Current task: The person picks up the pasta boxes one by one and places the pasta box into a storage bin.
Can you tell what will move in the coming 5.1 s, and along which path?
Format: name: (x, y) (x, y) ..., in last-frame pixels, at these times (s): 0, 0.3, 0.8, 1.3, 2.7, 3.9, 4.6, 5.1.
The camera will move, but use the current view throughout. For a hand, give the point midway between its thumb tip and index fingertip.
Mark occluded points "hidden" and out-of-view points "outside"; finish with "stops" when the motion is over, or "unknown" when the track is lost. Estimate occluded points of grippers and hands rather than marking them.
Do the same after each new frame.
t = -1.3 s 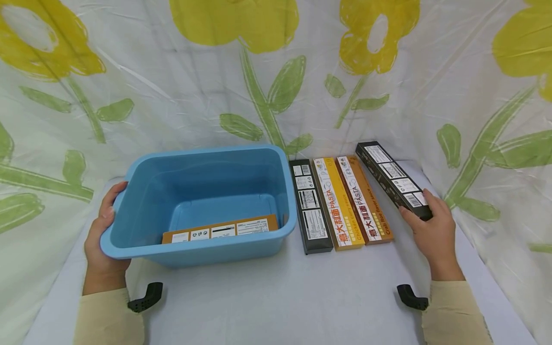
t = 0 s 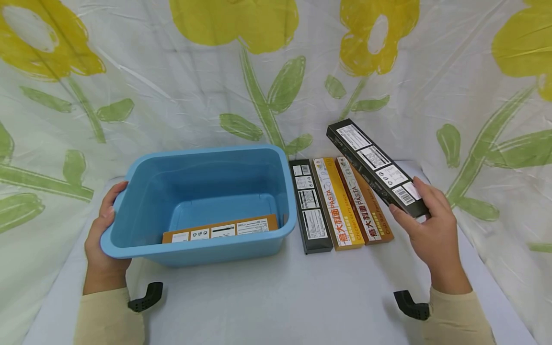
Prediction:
black pasta box: (378, 168) (372, 169) (360, 171) (353, 171) (318, 188) (278, 193) (253, 192) (243, 192)
right hand: (401, 193) (396, 194) (387, 197) (385, 202) (361, 220) (321, 216) (295, 206) (280, 202)

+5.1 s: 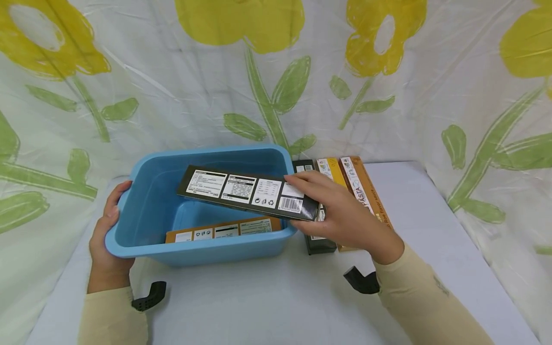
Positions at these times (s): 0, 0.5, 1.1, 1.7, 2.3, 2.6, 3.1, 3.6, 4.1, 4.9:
black pasta box: (248, 193) (243, 197) (240, 199) (235, 201) (226, 199) (222, 198) (214, 199) (213, 199) (220, 204) (222, 200)
right hand: (285, 202) (274, 200) (264, 198) (252, 197) (244, 194) (240, 193) (231, 191) (230, 190) (233, 189) (231, 186)

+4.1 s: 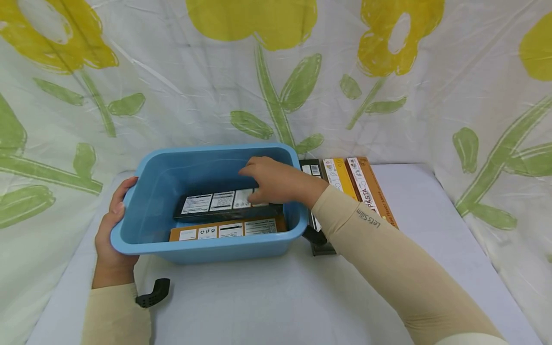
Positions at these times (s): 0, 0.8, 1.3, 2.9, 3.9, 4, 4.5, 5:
right hand: (239, 188) (238, 185) (245, 173) (298, 162) (333, 178) (336, 180) (345, 189) (356, 196)

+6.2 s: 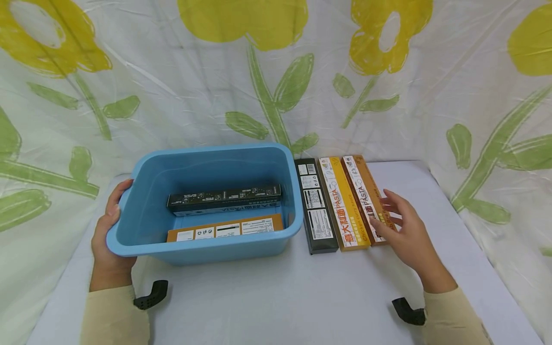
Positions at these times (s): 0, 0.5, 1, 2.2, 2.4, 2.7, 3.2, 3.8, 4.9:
right hand: (373, 205) (380, 209) (379, 217) (376, 226) (376, 225) (375, 225) (377, 222) (388, 220) (392, 217)

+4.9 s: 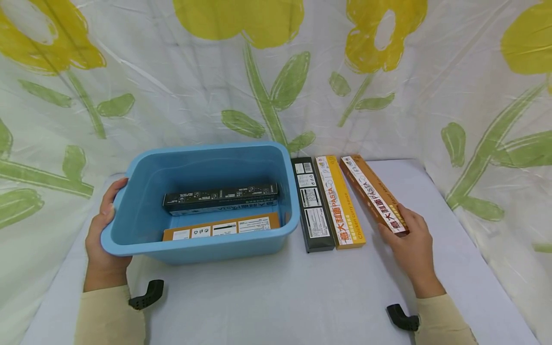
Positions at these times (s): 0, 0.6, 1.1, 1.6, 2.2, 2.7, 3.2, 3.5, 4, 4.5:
brown and white pasta box: (374, 194) (375, 194) (375, 193) (374, 190) (372, 190) (369, 189) (365, 186) (365, 184) (364, 182) (355, 184)

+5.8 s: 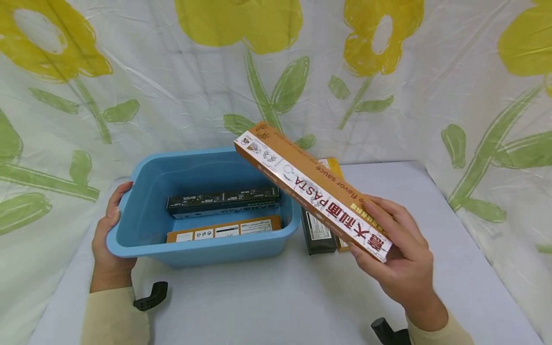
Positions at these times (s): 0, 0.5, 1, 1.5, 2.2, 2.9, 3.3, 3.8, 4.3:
brown and white pasta box: (315, 191) (296, 194) (277, 201) (262, 208) (251, 204) (239, 210) (229, 212) (226, 213) (222, 217)
right hand: (356, 228) (338, 227) (323, 232) (308, 230) (292, 218) (275, 219) (261, 218) (253, 215) (242, 215)

